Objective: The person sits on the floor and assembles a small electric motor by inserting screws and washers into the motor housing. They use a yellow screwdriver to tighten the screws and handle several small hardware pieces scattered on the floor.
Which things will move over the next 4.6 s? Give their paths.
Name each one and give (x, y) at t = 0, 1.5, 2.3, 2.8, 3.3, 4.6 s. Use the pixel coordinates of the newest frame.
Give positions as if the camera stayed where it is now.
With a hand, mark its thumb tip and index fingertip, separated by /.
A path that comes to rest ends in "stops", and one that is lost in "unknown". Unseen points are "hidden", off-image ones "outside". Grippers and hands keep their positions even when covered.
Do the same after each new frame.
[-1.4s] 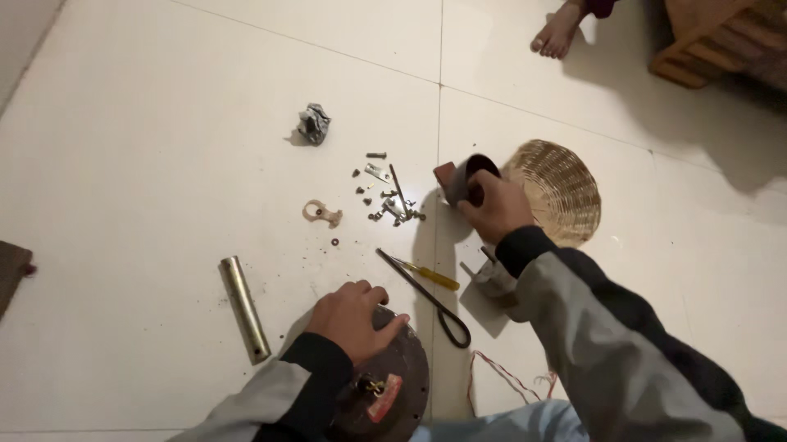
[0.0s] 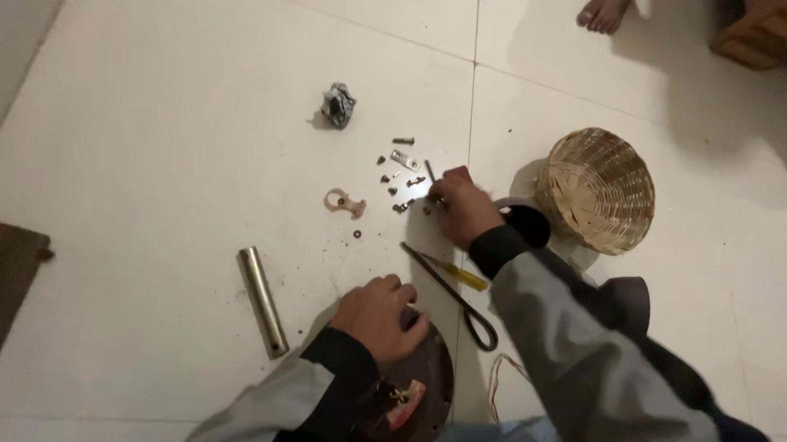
crumpled paper wad: (338, 104) (338, 104) (338, 104) (338, 104) (365, 133) (345, 231)
beige plastic ring clip: (344, 203) (344, 203) (398, 178) hidden hidden (427, 203)
thin dark metal rod: (433, 179) hidden (441, 198) stops
left hand: (423, 318)/(407, 307) (426, 317)/(410, 305) (431, 317)/(416, 303) (429, 322)/(407, 316) (441, 323)/(422, 314) (348, 238)/(351, 220)
right hand: (435, 208)/(433, 195) (425, 201)/(429, 192) (411, 196)/(419, 193) (384, 144)/(401, 141) (362, 138)/(363, 113) (355, 248)/(357, 234)

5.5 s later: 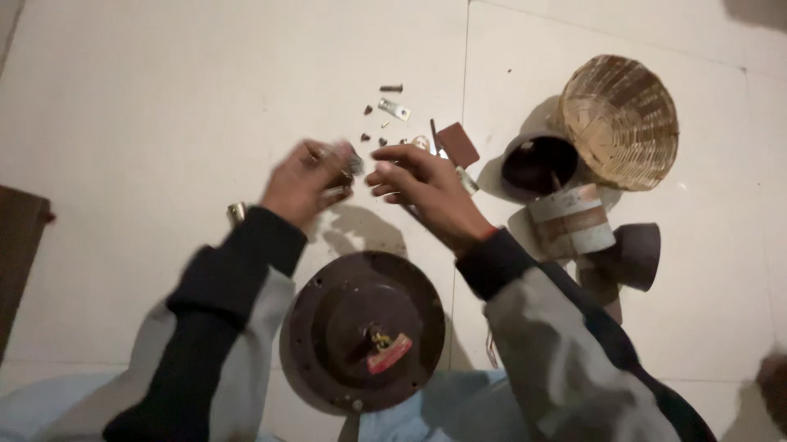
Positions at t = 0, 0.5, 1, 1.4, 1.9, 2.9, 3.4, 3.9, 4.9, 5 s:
round dark brown motor housing: (365, 331) (365, 331) (367, 331) (446, 278) (447, 272) (378, 305) (382, 300) (393, 265) (382, 267) (381, 271)
crumpled paper wad: (348, 163) (305, 170) (314, 180) stops
left hand: (344, 143)/(337, 156) (311, 174)/(295, 170) (328, 220)/(306, 204) (332, 196)/(312, 194) (339, 201)/(311, 218) (352, 248)/(343, 247) (371, 246)/(356, 229) (366, 257)/(346, 209) (343, 286)/(322, 219) (339, 290)/(325, 229)
right hand: (389, 169)/(376, 163) (366, 367)/(350, 314) (354, 358)/(361, 334) (490, 270)/(485, 266) (461, 283)/(468, 278) (370, 329)/(383, 311) (433, 286)/(424, 266) (459, 234)/(457, 230) (465, 227)/(472, 213) (457, 231)/(462, 218)

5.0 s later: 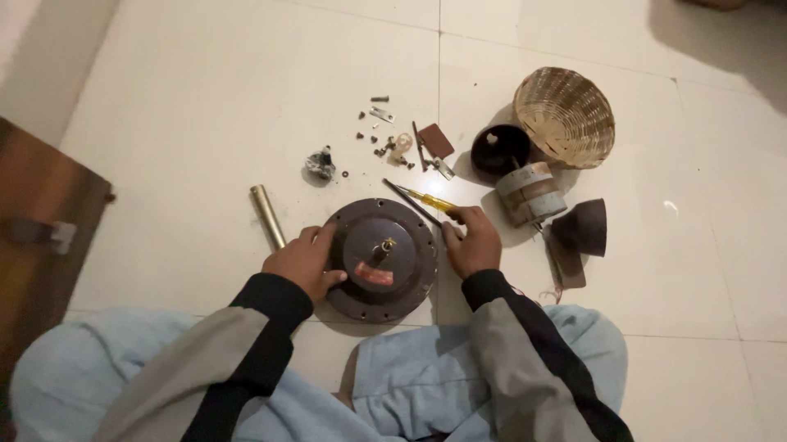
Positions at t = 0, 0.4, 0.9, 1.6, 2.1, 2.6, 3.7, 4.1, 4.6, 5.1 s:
round dark brown motor housing: (379, 259) (396, 256) (395, 248) (381, 250) (368, 237) (361, 227) (365, 232) (364, 236) (366, 234) (371, 234)
small grey cylindrical motor: (530, 194) (530, 194) (530, 194) (530, 194) (530, 194) (533, 190) (490, 218) (482, 226) (482, 224) (490, 225)
dark loop-handled screwdriver: (423, 212) (430, 216) (434, 229) (444, 240) stops
left hand: (342, 279)/(329, 225) (365, 281)/(344, 239) (341, 237)/(321, 224) (335, 239)/(315, 223) (325, 237)/(309, 218) (325, 238)/(301, 203) (325, 244)/(302, 210) (323, 248)/(302, 213) (325, 246)/(303, 211) (329, 245)/(309, 211)
right hand: (445, 224)/(449, 213) (449, 233)/(452, 221) (458, 238)/(459, 230) (437, 231)/(437, 237) (420, 237)/(411, 229) (483, 196)/(491, 178) (485, 213)/(510, 193) (492, 205)/(503, 198) (513, 200)/(516, 213) (525, 208)/(527, 220)

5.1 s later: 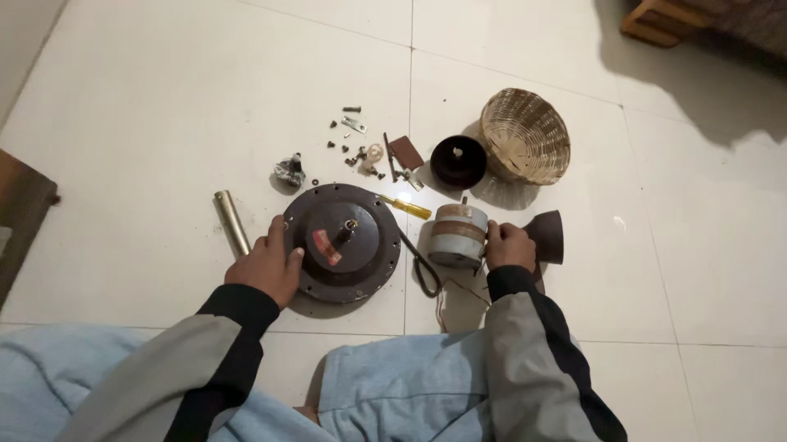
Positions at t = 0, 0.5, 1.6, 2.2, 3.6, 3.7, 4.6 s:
small grey cylindrical motor: (457, 236) (465, 238) (464, 238) (429, 293) (473, 263) stops
left hand: (297, 253)/(276, 218) (302, 252)/(279, 216) (308, 255)/(286, 218) (294, 258)/(273, 222) (296, 258)/(292, 214) (295, 257)/(292, 212) (292, 253)/(285, 219)
right hand: (490, 219)/(492, 231) (499, 227)/(504, 239) (494, 226)/(493, 222) (443, 261)/(430, 257) (396, 219)/(392, 212) (397, 218)/(393, 208) (400, 228)/(399, 220)

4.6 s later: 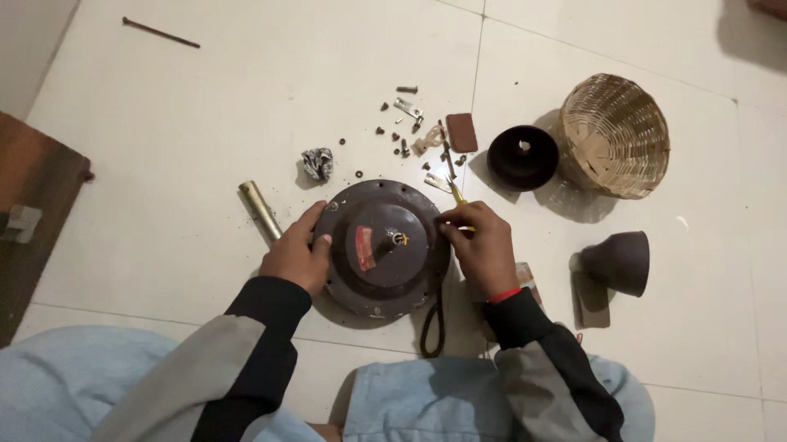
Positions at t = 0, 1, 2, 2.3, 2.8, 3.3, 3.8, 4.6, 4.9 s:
round dark brown motor housing: (380, 248) (382, 248) (385, 247) (385, 247) (386, 247) (385, 247) (382, 246) (380, 242) (352, 232)
dark loop-handled screwdriver: (437, 314) (437, 314) (437, 314) (437, 314) (437, 314) (437, 314) (437, 314) (437, 314) (436, 274)
left hand: (326, 240)/(321, 203) (329, 238)/(325, 201) (330, 237)/(325, 201) (330, 236)/(324, 201) (331, 236)/(325, 201) (332, 235)/(326, 200) (328, 237)/(323, 201) (325, 228)/(323, 197) (296, 211)/(291, 189)
right hand: (443, 226)/(443, 217) (444, 229)/(443, 220) (446, 228)/(445, 220) (444, 228)/(444, 220) (445, 227)/(449, 223) (444, 228)/(447, 221) (446, 230)/(447, 223) (432, 257)/(441, 255) (432, 280)/(437, 265)

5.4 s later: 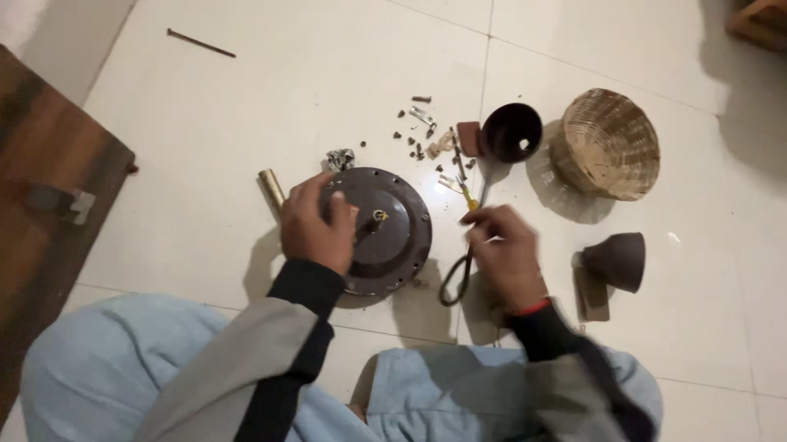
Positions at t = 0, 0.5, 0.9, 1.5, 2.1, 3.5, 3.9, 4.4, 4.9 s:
dark loop-handled screwdriver: (471, 246) (443, 227) (498, 178) (485, 169) (479, 177) (486, 202) (488, 213) (485, 211) (478, 213)
left hand: (340, 194)/(332, 172) (421, 242)/(437, 210) (422, 225)/(432, 160) (443, 244)/(450, 200) (397, 225)/(424, 197) (421, 238)/(437, 223) (420, 247)/(436, 226) stops
right hand: (471, 228)/(469, 220) (437, 222)/(430, 199) (467, 205)/(469, 183) (473, 175)/(485, 155) (476, 184)/(505, 155) (506, 205)/(517, 200) (506, 227)/(521, 206) (497, 226)/(511, 199) (487, 228)/(492, 208)

